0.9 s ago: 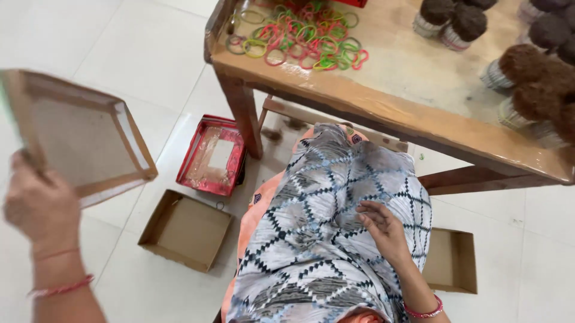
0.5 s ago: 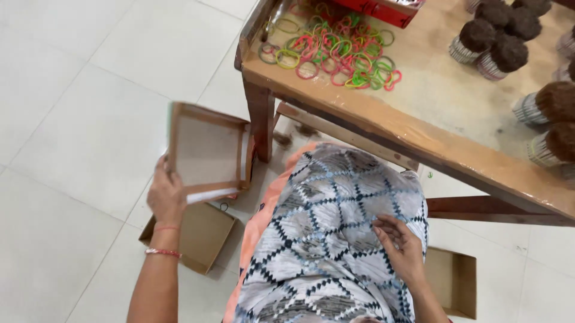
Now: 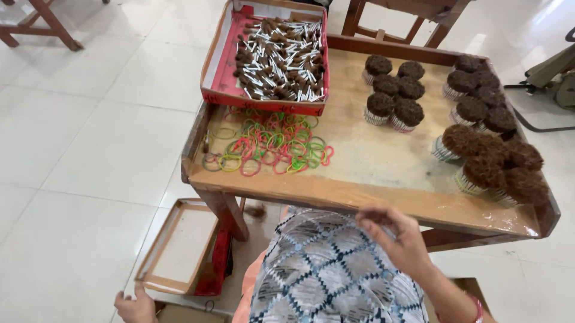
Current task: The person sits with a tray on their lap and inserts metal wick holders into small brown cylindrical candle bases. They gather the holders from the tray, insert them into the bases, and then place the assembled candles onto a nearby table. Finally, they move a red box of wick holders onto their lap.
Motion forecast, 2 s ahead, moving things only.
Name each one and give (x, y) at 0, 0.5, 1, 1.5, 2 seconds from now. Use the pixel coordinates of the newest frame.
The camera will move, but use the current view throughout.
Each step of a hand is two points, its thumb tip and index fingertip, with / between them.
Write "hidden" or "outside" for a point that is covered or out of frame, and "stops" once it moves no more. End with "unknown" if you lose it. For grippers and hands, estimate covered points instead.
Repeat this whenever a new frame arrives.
red box of wick holders: (268, 56) (278, 65) (346, 254) (340, 296) (349, 299)
left hand: (139, 283)/(120, 293) (179, 191)/(180, 183) (180, 230)/(203, 209) (261, 295)/(258, 270) (286, 299)/(282, 283)
right hand: (367, 226)/(364, 212) (333, 102)/(328, 100) (453, 212)/(439, 213) (397, 257)/(389, 248) (407, 261)/(415, 246)

